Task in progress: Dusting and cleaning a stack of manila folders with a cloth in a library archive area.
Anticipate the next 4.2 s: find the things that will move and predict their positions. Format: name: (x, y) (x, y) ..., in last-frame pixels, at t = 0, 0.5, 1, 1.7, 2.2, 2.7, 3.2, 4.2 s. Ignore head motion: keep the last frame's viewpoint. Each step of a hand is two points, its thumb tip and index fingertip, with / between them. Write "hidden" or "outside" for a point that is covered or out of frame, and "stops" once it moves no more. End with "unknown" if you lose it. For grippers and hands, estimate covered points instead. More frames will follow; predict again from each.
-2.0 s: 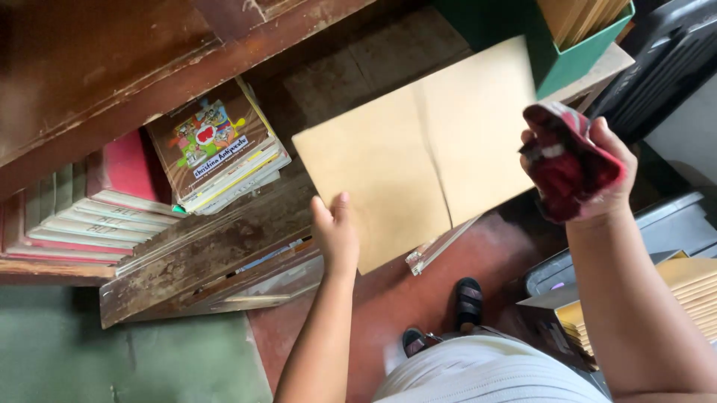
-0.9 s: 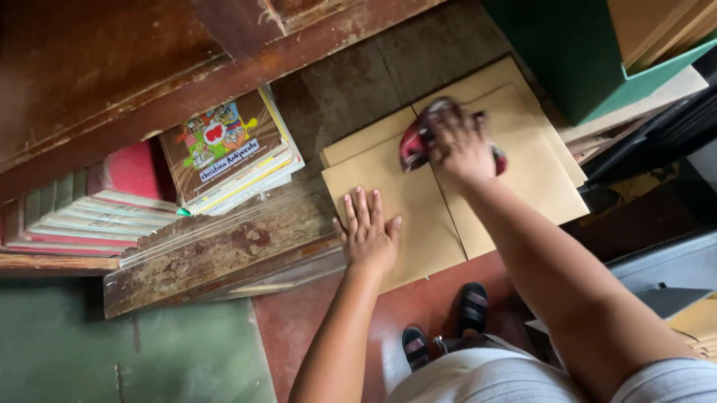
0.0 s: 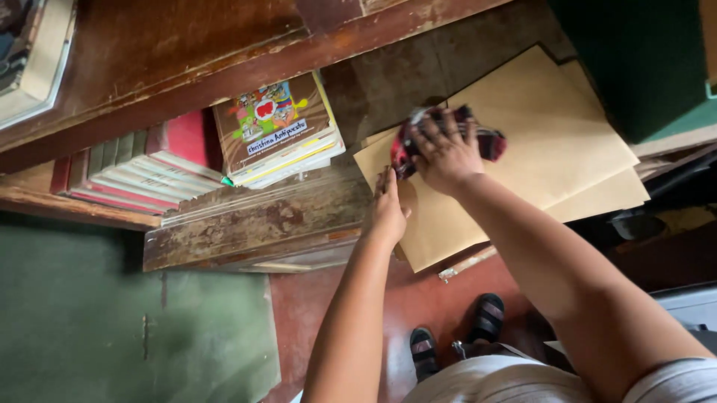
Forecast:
red plaid cloth: (443, 137) (468, 239) (502, 170) (550, 273) (545, 333) (598, 377) outside outside
manila folder with elastic cord: (493, 157) (490, 157) (482, 154) (477, 156) (506, 203) (579, 250) outside outside
bunch of manila folders: (710, 380) (710, 380) (710, 380) (710, 380) (710, 380) (710, 380) (710, 380) (688, 366)
left hand: (408, 211)/(389, 169) (410, 212)/(393, 169) (409, 211)/(390, 166) (451, 268)/(454, 216) (488, 303)/(499, 274) outside/(589, 364) outside (640, 393)/(645, 352)
right hand: (415, 162)/(413, 132) (461, 260)/(453, 254) (480, 189)/(471, 162) (566, 264)/(557, 252) (560, 282)/(527, 281) (598, 336)/(594, 327) outside outside

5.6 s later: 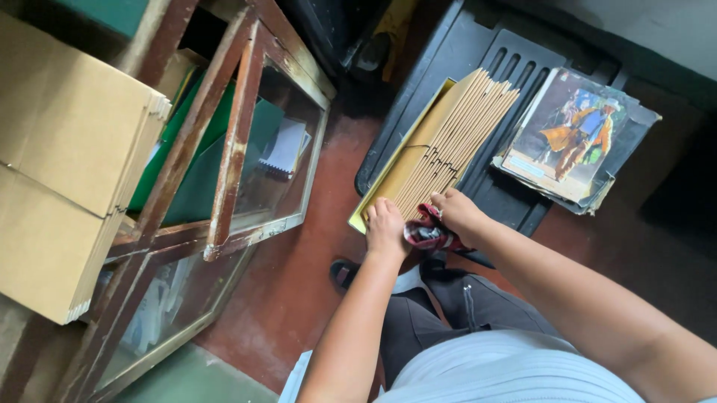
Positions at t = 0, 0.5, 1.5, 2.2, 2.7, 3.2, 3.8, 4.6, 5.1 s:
red plaid cloth: (429, 232) (436, 237) (349, 288) (221, 317) (206, 295) (63, 251) (82, 145) (117, 153) (119, 172)
bunch of manila folders: (446, 148) (450, 139) (468, 155) stops
left hand: (394, 212)/(388, 200) (410, 207)/(393, 167) (288, 267)/(238, 258) (143, 324)/(99, 317) (98, 306)/(58, 299) (105, 266)/(79, 255) (99, 267)/(65, 256) (101, 260)/(61, 252) (97, 261)/(67, 250)
right hand: (431, 194)/(431, 202) (435, 203)/(443, 202) (337, 287)/(349, 298) (208, 298)/(207, 294) (186, 274)/(187, 270) (41, 233)/(12, 216) (83, 154)/(61, 138) (118, 161)/(72, 134) (134, 177)/(93, 157)

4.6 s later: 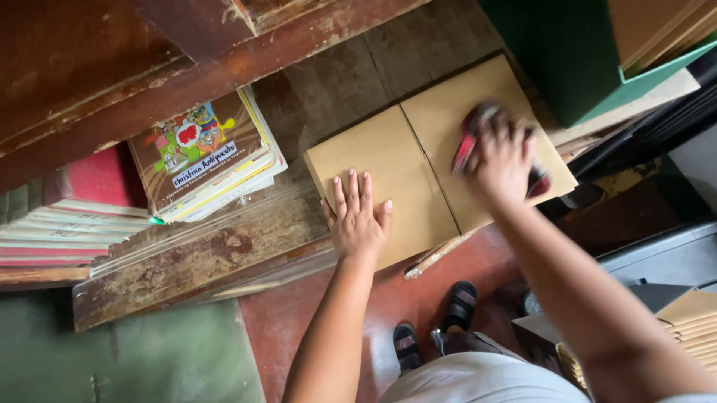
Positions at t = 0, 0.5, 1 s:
red plaid cloth: (491, 148) (504, 169) (408, 146)
left hand: (388, 203)/(367, 173) (389, 203)/(367, 174) (365, 208)/(342, 183)
right hand: (475, 150)/(481, 113) (506, 179)/(505, 147) (384, 163)/(377, 130)

